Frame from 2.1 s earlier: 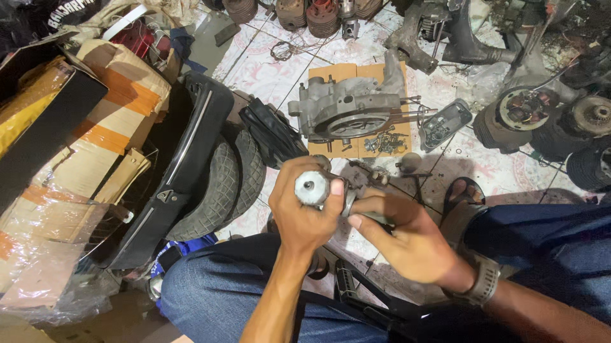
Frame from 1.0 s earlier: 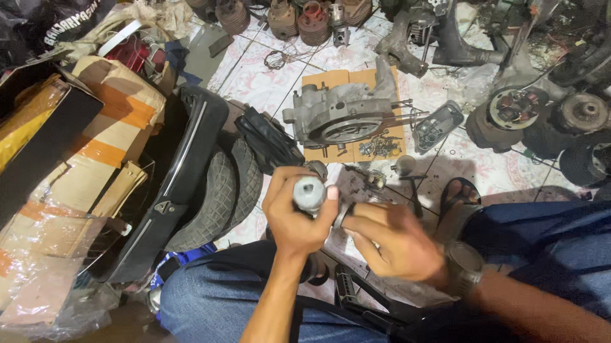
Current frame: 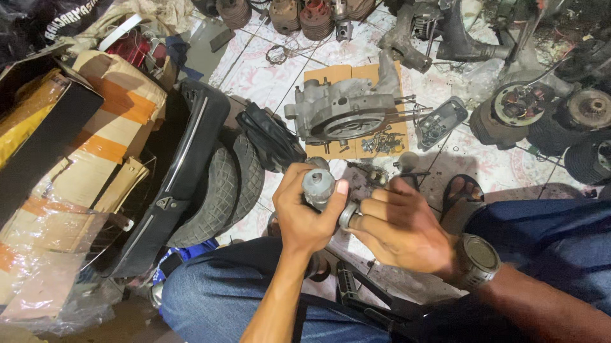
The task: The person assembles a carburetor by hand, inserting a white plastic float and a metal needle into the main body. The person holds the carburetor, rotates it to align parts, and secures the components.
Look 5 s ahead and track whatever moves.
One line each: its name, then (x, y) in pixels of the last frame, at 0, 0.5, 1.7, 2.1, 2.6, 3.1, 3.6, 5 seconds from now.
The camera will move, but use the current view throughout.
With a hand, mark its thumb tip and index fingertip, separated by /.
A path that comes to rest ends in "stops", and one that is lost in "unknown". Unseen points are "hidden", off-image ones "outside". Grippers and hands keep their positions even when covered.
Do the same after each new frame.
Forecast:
right hand: (352, 227)/(355, 230) (348, 224)/(358, 226) (369, 224)/(368, 225) (360, 218)/(358, 224) (353, 221)/(354, 224) (347, 227)/(361, 220) (346, 225)/(343, 219) (360, 218)/(353, 224)

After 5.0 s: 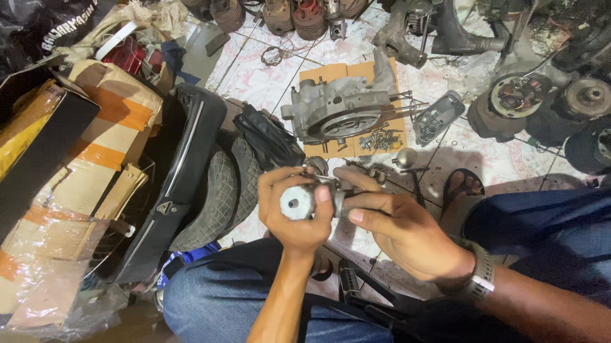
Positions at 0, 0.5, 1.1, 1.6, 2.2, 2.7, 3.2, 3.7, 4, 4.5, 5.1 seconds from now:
right hand: (351, 216)/(344, 223) (351, 216)/(329, 210) (351, 219)/(340, 227) (347, 220)/(340, 228) (349, 226)/(332, 221) (347, 226)/(338, 229) (348, 224)/(344, 231) (349, 223)/(350, 228) (352, 223)/(345, 225) (356, 222)/(348, 222) (362, 219)/(343, 217)

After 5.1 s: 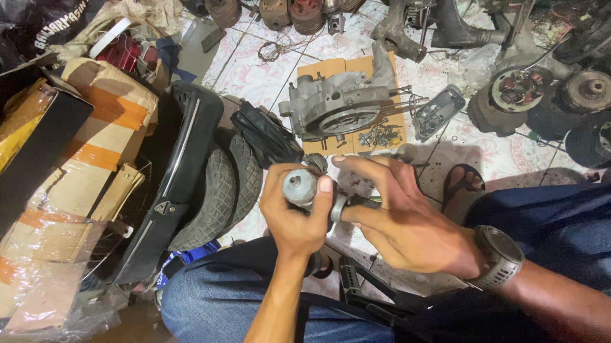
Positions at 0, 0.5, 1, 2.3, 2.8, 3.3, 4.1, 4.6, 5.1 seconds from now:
silver metal carburetor: (309, 194) (312, 193) (312, 191) (328, 173) (328, 174) (332, 173) (316, 170) (327, 174) (330, 179)
left hand: (325, 180)/(315, 180) (329, 179)/(317, 179) (328, 176)/(317, 179) (319, 174)/(318, 161) (322, 173)/(321, 163) (327, 170)/(325, 162) (306, 165)/(314, 160) (315, 176)/(322, 157) (310, 178)/(329, 169)
right hand: (364, 217)/(344, 217) (368, 217)/(349, 219) (369, 218)/(345, 216) (355, 201)/(354, 200) (344, 208)/(342, 196) (355, 196)/(358, 193) (393, 160)/(392, 153) (369, 202)/(346, 198) (376, 230)/(369, 229)

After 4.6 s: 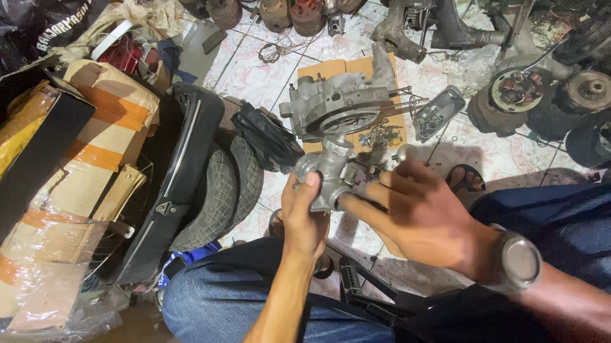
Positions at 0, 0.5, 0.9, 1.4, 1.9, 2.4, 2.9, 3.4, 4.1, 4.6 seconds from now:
silver metal carburetor: (327, 175) (329, 180) (329, 179) (337, 171) (343, 174) (350, 177) (352, 178) (355, 171) (322, 171) (325, 170)
left hand: (315, 177)/(322, 159) (310, 180)/(329, 170) (303, 177)/(341, 165) (311, 171)/(349, 167) (326, 174)/(340, 166) (324, 170)/(356, 169) (318, 169)/(333, 161) (372, 207)/(319, 159) (305, 195)/(291, 149) (327, 202)/(300, 153)
right hand: (368, 203)/(346, 198) (375, 231)/(368, 230) (378, 219)/(383, 202) (392, 164)/(387, 155) (393, 163)/(384, 157) (399, 163)/(388, 153) (380, 159)/(376, 136) (391, 158)/(372, 146) (394, 174)/(396, 154) (361, 212)/(355, 194)

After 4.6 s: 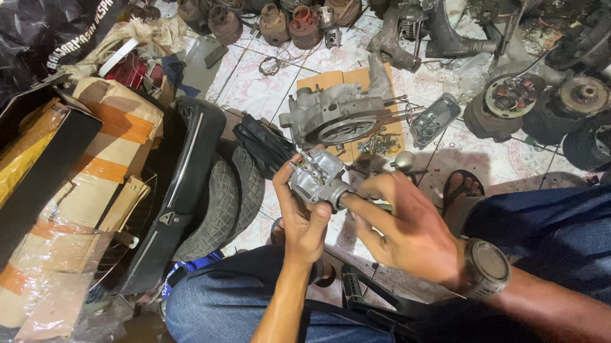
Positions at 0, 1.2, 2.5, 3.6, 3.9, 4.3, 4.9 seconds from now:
silver metal carburetor: (320, 178) (320, 184) (320, 186) (313, 195) stops
left hand: (322, 208)/(296, 162) (306, 199)/(300, 173) (315, 200)/(299, 176) (305, 184)/(300, 176) (312, 191)/(302, 180) (312, 194)/(298, 183) (309, 193)/(295, 184)
right hand: (356, 217)/(349, 200) (346, 213)/(346, 212) (348, 218)/(352, 218) (338, 220)/(336, 220) (341, 217)/(340, 221) (342, 214)/(337, 212) (340, 215)/(333, 215)

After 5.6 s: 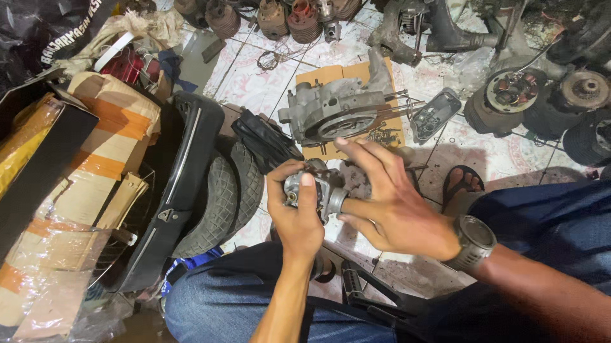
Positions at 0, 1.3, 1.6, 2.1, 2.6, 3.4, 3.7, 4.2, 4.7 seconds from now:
silver metal carburetor: (314, 193) (319, 195) (328, 199) (317, 191) (325, 197) (328, 191) (346, 202) (338, 199) (283, 176)
left hand: (304, 178)/(302, 170) (291, 177)/(305, 167) (299, 185)/(310, 174) (283, 177)/(294, 168) (292, 199)/(312, 174) (365, 210)/(305, 170) (388, 228)/(328, 178) (375, 217)/(316, 174) (321, 184)/(271, 157)
right hand: (341, 216)/(350, 213) (376, 216)/(350, 185) (377, 250)/(339, 221) (388, 227)/(355, 225) (351, 245)/(334, 229) (368, 193)/(356, 163) (376, 200)/(363, 168) (370, 199)/(369, 185) (368, 164)/(367, 154)

